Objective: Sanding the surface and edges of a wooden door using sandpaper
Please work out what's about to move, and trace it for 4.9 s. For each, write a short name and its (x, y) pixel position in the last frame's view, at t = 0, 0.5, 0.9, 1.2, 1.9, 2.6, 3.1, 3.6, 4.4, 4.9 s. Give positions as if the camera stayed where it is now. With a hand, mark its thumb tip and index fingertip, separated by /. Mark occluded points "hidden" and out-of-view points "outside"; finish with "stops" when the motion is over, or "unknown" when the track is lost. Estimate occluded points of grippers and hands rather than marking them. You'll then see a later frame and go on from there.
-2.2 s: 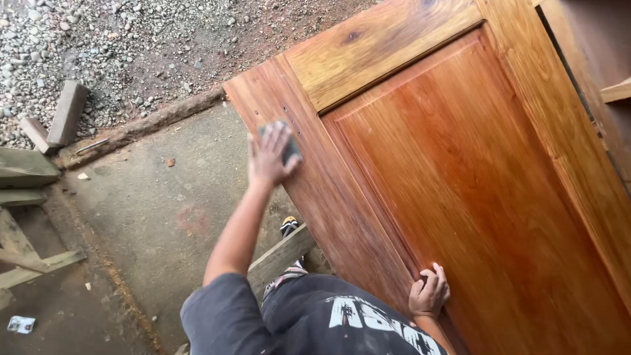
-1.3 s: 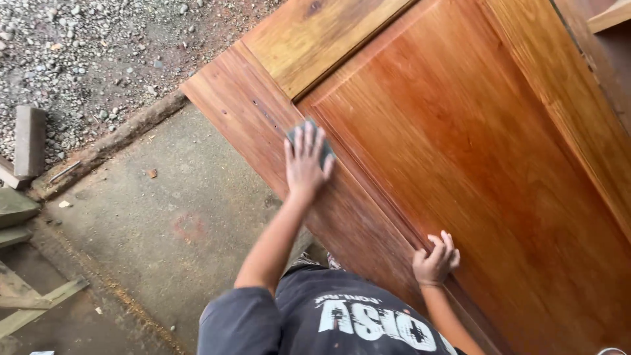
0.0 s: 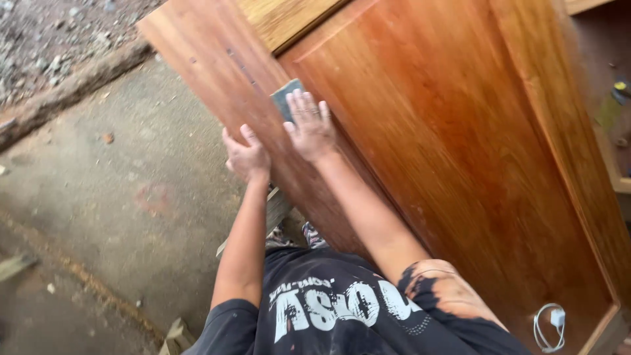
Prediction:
gray sandpaper block: (293, 103) (371, 228) (314, 144) (414, 267) (375, 229) (348, 229) (211, 62) (240, 102) (229, 35) (203, 3)
left hand: (245, 127)/(226, 128) (243, 128)/(225, 128) (269, 139)/(250, 119) (347, 205)/(331, 182) (352, 210)/(333, 193) (302, 222)/(311, 206) (82, 246)/(90, 236) (71, 161)/(76, 155) outside outside
right hand: (284, 123)/(288, 96) (359, 243)/(361, 222) (298, 165)/(304, 137) (396, 281)/(406, 262) (358, 244)/(367, 226) (335, 243)/(332, 226) (195, 74)/(189, 50) (218, 124)/(219, 98) (201, 29)/(232, 16) (182, 2)/outside

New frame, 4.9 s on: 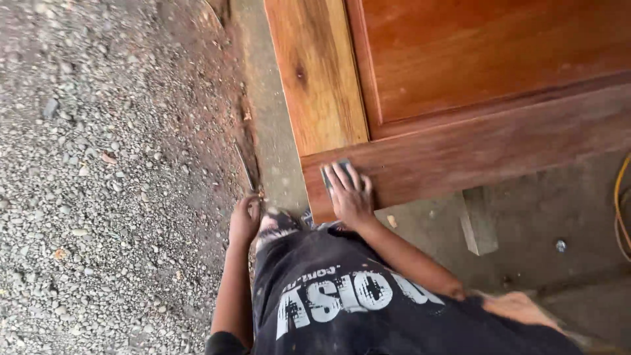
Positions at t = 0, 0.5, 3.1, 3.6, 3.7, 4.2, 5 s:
gray sandpaper block: (338, 177) (318, 168) (329, 135) (332, 122) (349, 131) (338, 67) (318, 141)
left hand: (258, 203)/(259, 196) (240, 151)/(243, 147) outside outside outside outside outside
right hand: (331, 190)/(325, 167) (312, 179)/(308, 155) (312, 145)/(319, 123) (318, 126)/(329, 104) (333, 138)/(343, 115) (322, 76)/(330, 49) (303, 152)/(310, 130)

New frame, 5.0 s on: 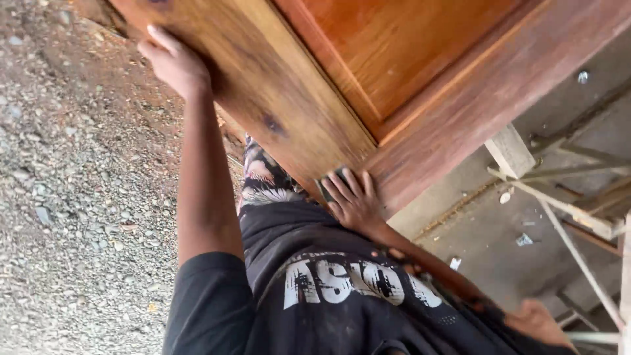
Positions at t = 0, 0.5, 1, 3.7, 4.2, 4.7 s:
gray sandpaper block: (337, 186) (264, 131) (248, 89) (289, 73) (275, 50) (213, 16)
left hand: (149, 28)/(161, 43) (194, 112)/(198, 117) (223, 162)/(221, 160) outside outside outside
right hand: (328, 204)/(323, 180) (259, 148)/(241, 125) (240, 110)/(229, 80) (277, 43)/(310, 59) (249, 23)/(288, 20) (198, 12)/outside

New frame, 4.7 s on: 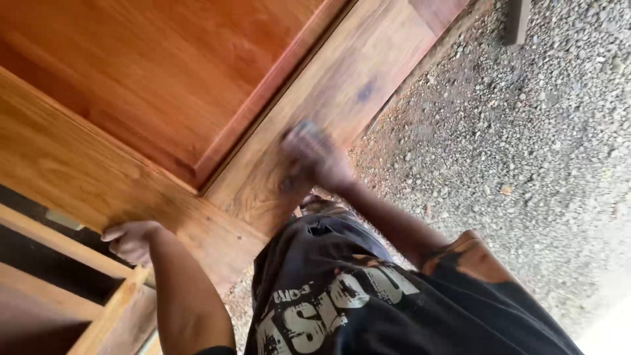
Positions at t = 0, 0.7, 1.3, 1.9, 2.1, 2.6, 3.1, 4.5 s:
gray sandpaper block: (306, 139) (395, 10) (327, 71) (240, 216) (265, 169) (218, 214) (227, 223) (269, 190)
right hand: (304, 149)/(286, 142) (371, 28)/(373, 4) (313, 92)/(321, 66) (239, 245)/(235, 225) (257, 193)/(251, 174) (212, 246)/(205, 216) (224, 249)/(214, 227) (270, 214)/(255, 193)

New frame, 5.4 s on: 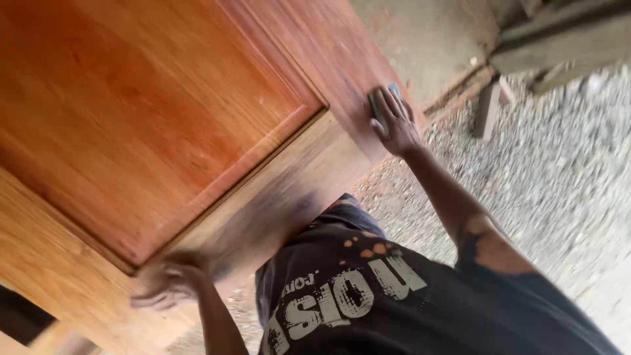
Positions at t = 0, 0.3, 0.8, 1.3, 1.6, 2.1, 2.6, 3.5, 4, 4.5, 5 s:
gray sandpaper block: (387, 104) (362, 124) (167, 267) (245, 238) (159, 334) (212, 278) (291, 175) (346, 102) (172, 230) (347, 136) (167, 242)
left hand: (158, 273)/(138, 292) (241, 239)/(208, 237) (188, 295)/(160, 298) (148, 334)/(125, 345) (147, 338)/(121, 349) (115, 352)/(112, 350) (112, 354)/(117, 350) (218, 231)/(177, 232) (137, 267)/(106, 287) (246, 253)/(222, 241) (121, 327)/(98, 342)
right hand: (373, 122)/(379, 92) (356, 136)/(346, 121) (184, 289)/(153, 288) (260, 257)/(238, 256) (186, 346)/(164, 354) (236, 293)/(211, 303) (303, 200)/(283, 195) (333, 127)/(321, 106) (189, 261)/(163, 249) (333, 156)/(320, 135) (183, 262)/(152, 258)

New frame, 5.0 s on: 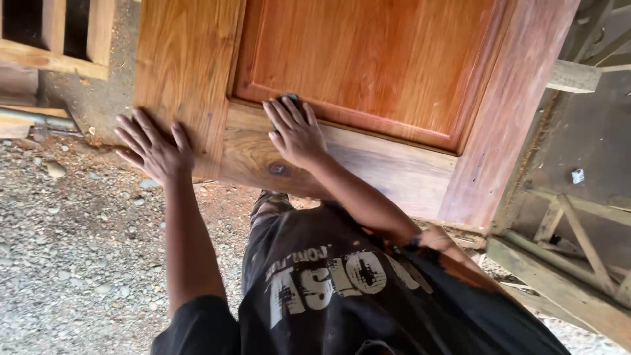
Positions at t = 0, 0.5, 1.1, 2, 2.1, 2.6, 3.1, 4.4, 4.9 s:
gray sandpaper block: (287, 111) (294, 141) (234, 126) (321, 148) (374, 153) (347, 132) (410, 147) (283, 113) (245, 103)
left hand: (175, 123)/(137, 111) (159, 121)/(124, 117) (154, 125)/(121, 121) (205, 125)/(166, 117) (258, 136)/(229, 115) (255, 125)/(219, 114) (258, 125)/(221, 114) (179, 107)/(143, 101) (184, 106)/(144, 99)
right hand: (273, 136)/(267, 108) (274, 167)/(267, 142) (225, 158)/(214, 131) (295, 170)/(298, 143) (345, 168)/(357, 142) (331, 139)/(337, 123) (386, 151)/(398, 132) (262, 133)/(262, 100) (226, 123)/(227, 90)

